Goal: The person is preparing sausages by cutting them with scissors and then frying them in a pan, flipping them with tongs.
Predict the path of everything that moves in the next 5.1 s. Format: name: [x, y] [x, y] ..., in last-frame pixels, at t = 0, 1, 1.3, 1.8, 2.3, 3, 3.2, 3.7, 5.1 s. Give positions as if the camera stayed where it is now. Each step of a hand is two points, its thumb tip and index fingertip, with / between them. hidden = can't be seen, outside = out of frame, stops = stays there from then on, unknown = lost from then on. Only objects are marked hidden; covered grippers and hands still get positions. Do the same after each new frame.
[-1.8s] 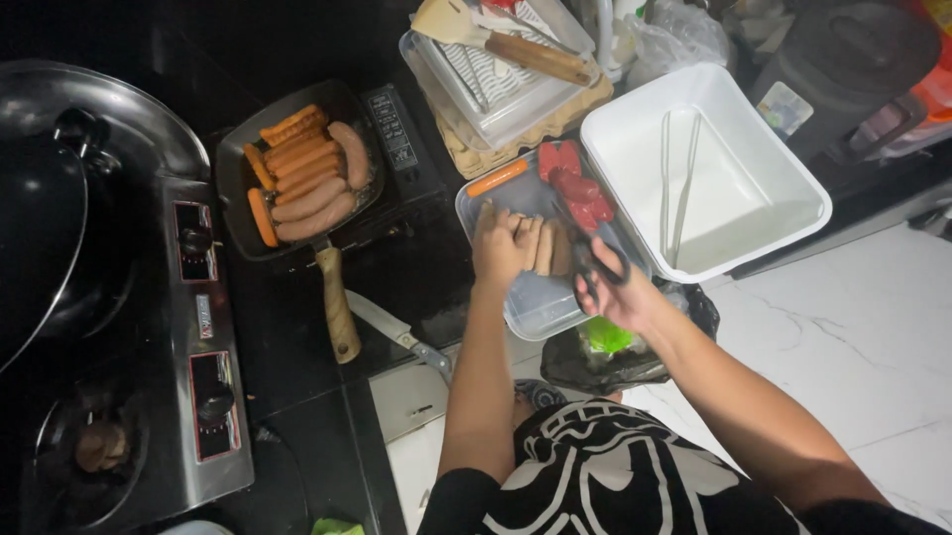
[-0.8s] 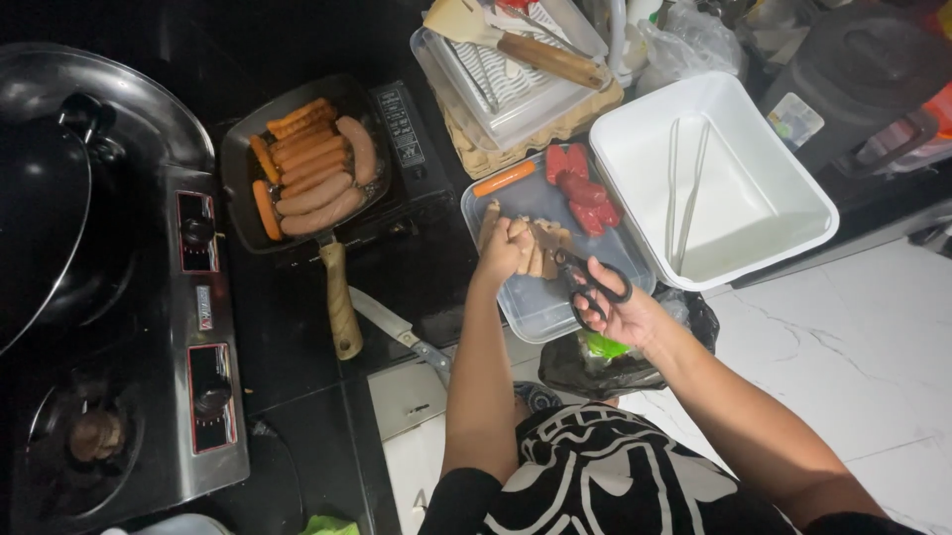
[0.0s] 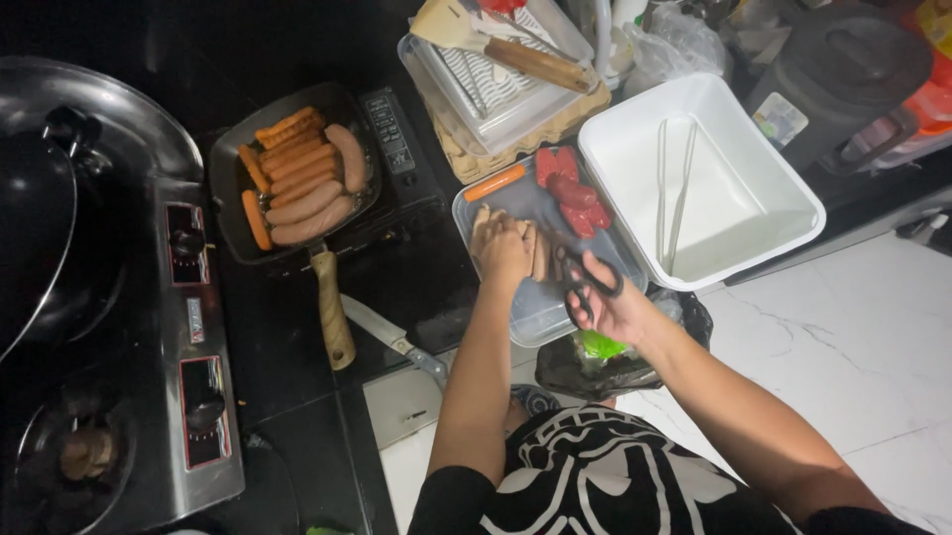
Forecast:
black-handled scissors: [576, 273] [575, 282] [577, 285] [554, 254] [588, 261] [609, 290] [604, 291] [589, 275] [634, 287]
short brown sausage: [530, 247] [517, 241] [516, 242] [528, 240] [512, 231] [508, 239] stops
short brown sausage: [540, 257] [540, 257] [540, 257] [540, 257] [540, 257] [548, 252] [546, 253] [543, 254] [529, 237]
short brown sausage: [564, 259] [564, 259] [564, 259] [564, 259] [564, 259] [564, 259] [564, 259] hidden [583, 251]
left hand: [531, 233]/[504, 214] [523, 237]/[517, 237] [520, 234]/[515, 236] [526, 234]/[523, 236] [532, 219]/[501, 209] [564, 256]/[539, 239] [556, 257]/[536, 236] [556, 262]/[533, 233] [587, 262]/[559, 241]
right hand: [584, 250]/[576, 284] [574, 261]/[576, 295] [573, 260]/[576, 291] [557, 234]/[558, 271] [592, 237]/[581, 274] [619, 283]/[607, 308] [609, 284]/[604, 308] [592, 276]/[587, 281] [648, 286]/[631, 293]

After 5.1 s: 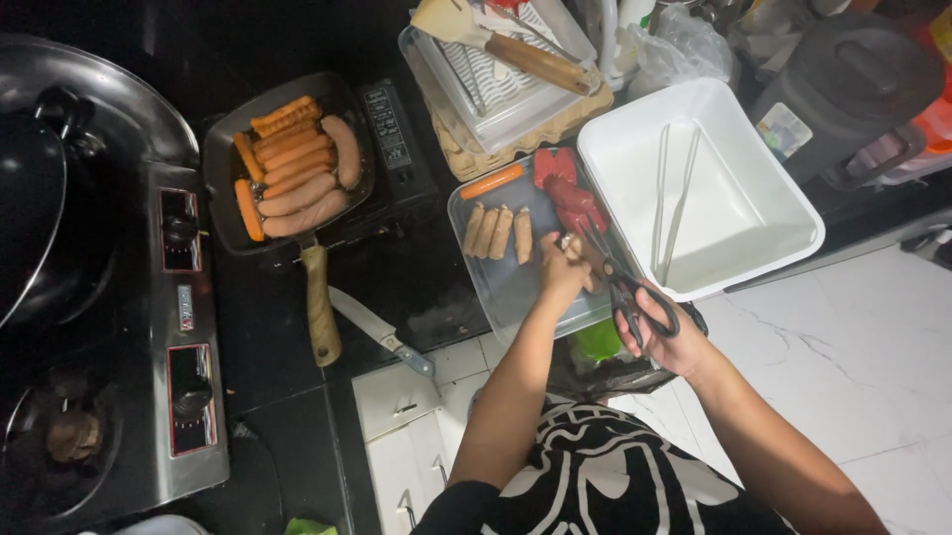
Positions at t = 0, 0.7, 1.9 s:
black-handled scissors: [623, 285] [634, 309] [657, 210]
short brown sausage: [570, 247] [567, 250] [539, 223]
left hand: [580, 257]/[554, 235] [582, 247]/[565, 227] [557, 232]/[537, 214]
right hand: [637, 285]/[620, 291] [623, 310]/[625, 309] [691, 230]/[648, 224]

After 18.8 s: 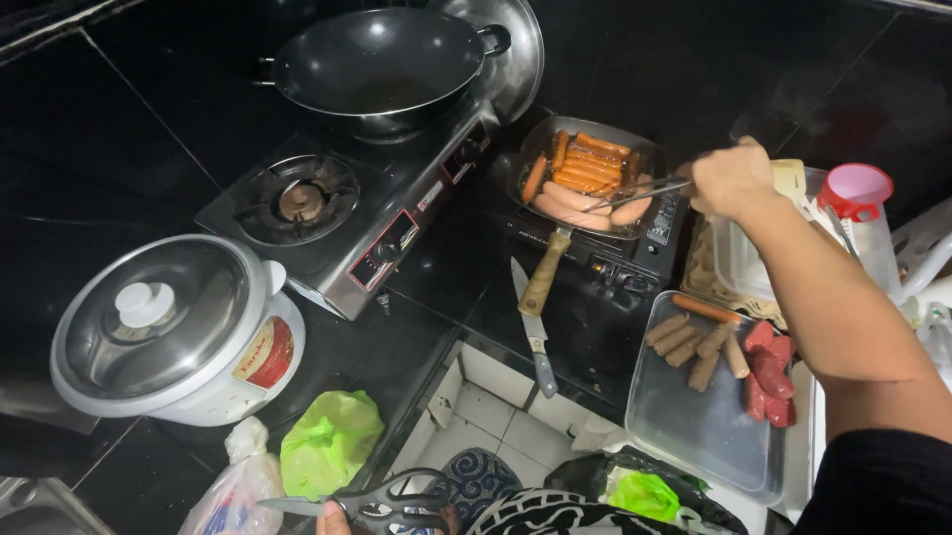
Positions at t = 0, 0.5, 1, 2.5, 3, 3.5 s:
metal tongs: [647, 192] [638, 181] [664, 188] [628, 163] [616, 177] [632, 188]
right hand: [691, 201]/[706, 189] [681, 179]/[695, 169] [701, 196]/[719, 190] [678, 148]/[684, 149] [659, 173]/[675, 163] [680, 192]/[677, 182]

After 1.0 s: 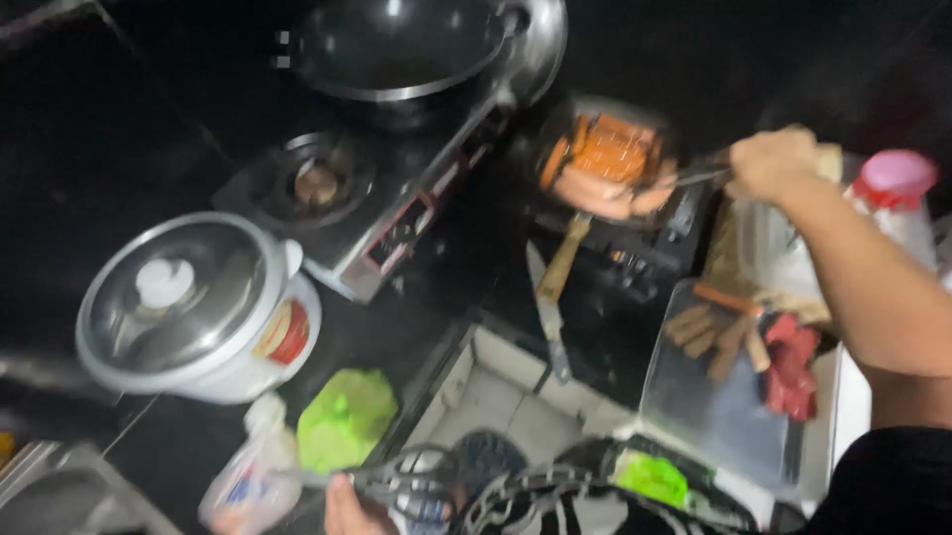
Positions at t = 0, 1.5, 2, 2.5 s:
metal tongs: [687, 175] [652, 149] [638, 164] [653, 175]
right hand: [727, 185]/[746, 178] [706, 134]/[712, 135] [684, 160]/[701, 149] [704, 181]/[702, 169]

